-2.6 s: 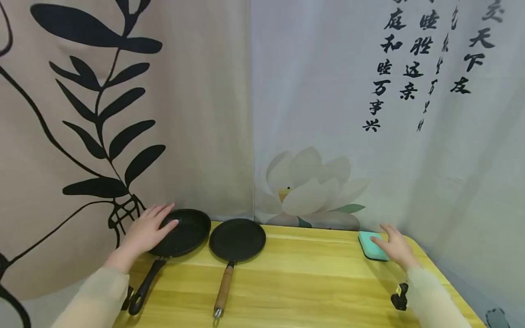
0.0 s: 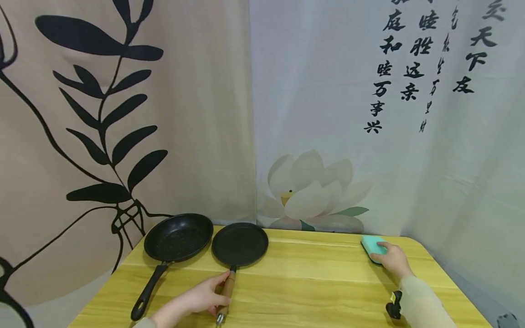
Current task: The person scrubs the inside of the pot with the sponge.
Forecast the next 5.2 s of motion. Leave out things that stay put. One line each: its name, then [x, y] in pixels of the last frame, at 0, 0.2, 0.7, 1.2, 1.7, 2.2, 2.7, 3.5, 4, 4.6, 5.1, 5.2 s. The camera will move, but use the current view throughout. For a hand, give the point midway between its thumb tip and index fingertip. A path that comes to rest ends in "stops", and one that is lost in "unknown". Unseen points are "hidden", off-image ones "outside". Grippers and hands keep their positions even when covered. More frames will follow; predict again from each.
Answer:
flat black pan with wooden handle: [240, 246] [240, 246] [240, 246] [240, 246] [243, 248] [248, 249] [256, 250] [273, 254] stops
teal sponge: [374, 247] [373, 247] [357, 243] [338, 244] [328, 244] [323, 245] [319, 244] [317, 244] [315, 243] [307, 246] [303, 248] [303, 249]
left hand: [226, 286] [226, 286] [226, 286] [228, 287] [231, 289] [237, 291] [245, 293] [265, 300] stops
right hand: [369, 248] [368, 248] [353, 244] [334, 245] [324, 246] [319, 247] [316, 246] [314, 247] [312, 246] [305, 248] [301, 250] [301, 251]

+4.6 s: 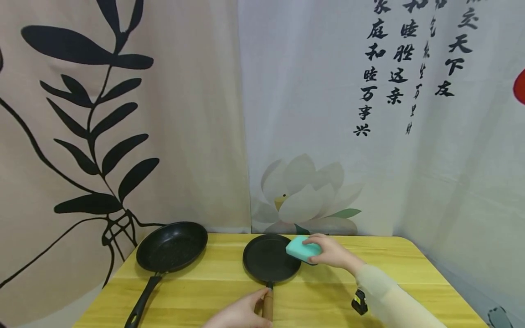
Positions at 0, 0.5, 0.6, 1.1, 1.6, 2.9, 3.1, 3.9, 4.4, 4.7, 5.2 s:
flat black pan with wooden handle: [272, 260] [271, 259] [271, 259] [270, 259] [269, 259] [265, 258] [263, 258] [259, 256] [256, 255] [256, 254] [256, 250]
teal sponge: [302, 249] [299, 251] [299, 252] [294, 255] [292, 260] [283, 267] [282, 267] [276, 267] [272, 267] [270, 266] [266, 265]
right hand: [300, 251] [297, 253] [297, 254] [293, 258] [292, 264] [283, 269] [282, 269] [276, 270] [272, 270] [269, 270] [265, 269]

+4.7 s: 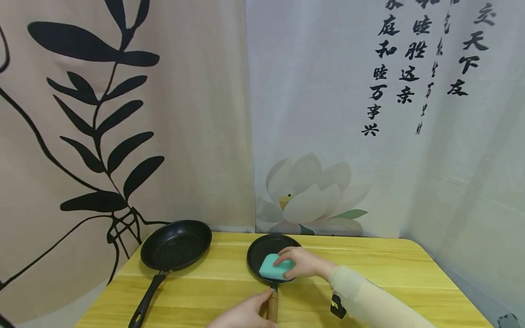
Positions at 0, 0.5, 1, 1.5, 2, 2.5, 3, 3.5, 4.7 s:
flat black pan with wooden handle: [260, 254] [260, 250] [266, 244] [270, 242] [275, 274] [275, 272] [274, 269] [275, 267] [276, 262]
teal sponge: [275, 267] [271, 266] [268, 263] [266, 260] [263, 256] [261, 252] [261, 248] [263, 247] [280, 244]
right hand: [274, 271] [269, 270] [267, 268] [263, 266] [260, 261] [258, 257] [259, 252] [261, 249] [277, 244]

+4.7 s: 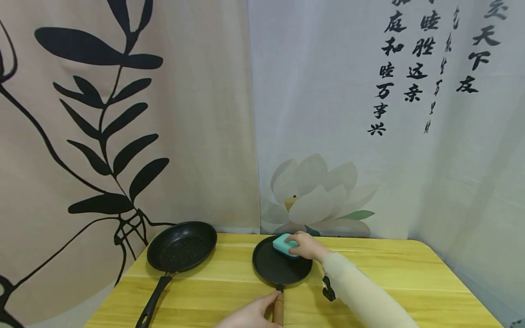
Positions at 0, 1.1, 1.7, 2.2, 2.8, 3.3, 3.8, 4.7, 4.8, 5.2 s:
flat black pan with wooden handle: [281, 263] [279, 263] [277, 262] [276, 261] [277, 260] [276, 260] [276, 254] [274, 248] stops
teal sponge: [285, 245] [294, 252] [297, 259] [297, 263] [298, 270] [295, 274] [288, 274] [276, 269] [274, 268] [271, 265]
right hand: [281, 246] [290, 253] [293, 261] [294, 266] [295, 273] [292, 276] [284, 277] [273, 273] [271, 272] [267, 270]

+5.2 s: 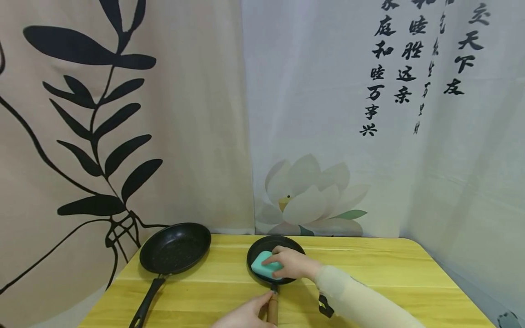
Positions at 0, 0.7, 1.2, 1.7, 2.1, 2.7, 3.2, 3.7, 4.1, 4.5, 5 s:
flat black pan with wooden handle: [269, 245] [275, 278] [275, 277] [274, 276] [274, 275] [273, 272] [274, 270] [274, 266] stops
teal sponge: [266, 265] [262, 260] [261, 258] [261, 256] [261, 254] [261, 250] [262, 249] [269, 247] [275, 247] [280, 248] [283, 251]
right hand: [262, 270] [258, 267] [259, 265] [259, 262] [259, 261] [259, 256] [260, 255] [267, 251] [272, 250] [276, 252] [279, 255]

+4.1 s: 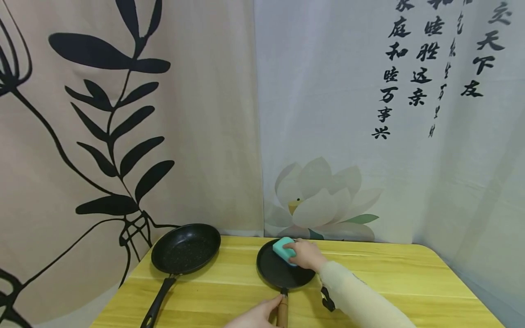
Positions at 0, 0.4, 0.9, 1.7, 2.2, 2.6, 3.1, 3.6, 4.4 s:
flat black pan with wooden handle: [282, 267] [283, 266] [283, 266] [279, 265] [274, 264] [272, 264] [270, 262] [268, 260] [282, 247]
teal sponge: [285, 250] [289, 251] [293, 254] [293, 261] [291, 265] [290, 267] [288, 268] [283, 267] [276, 266]
right hand: [281, 253] [286, 254] [289, 258] [288, 265] [286, 271] [284, 273] [282, 273] [277, 274] [271, 273]

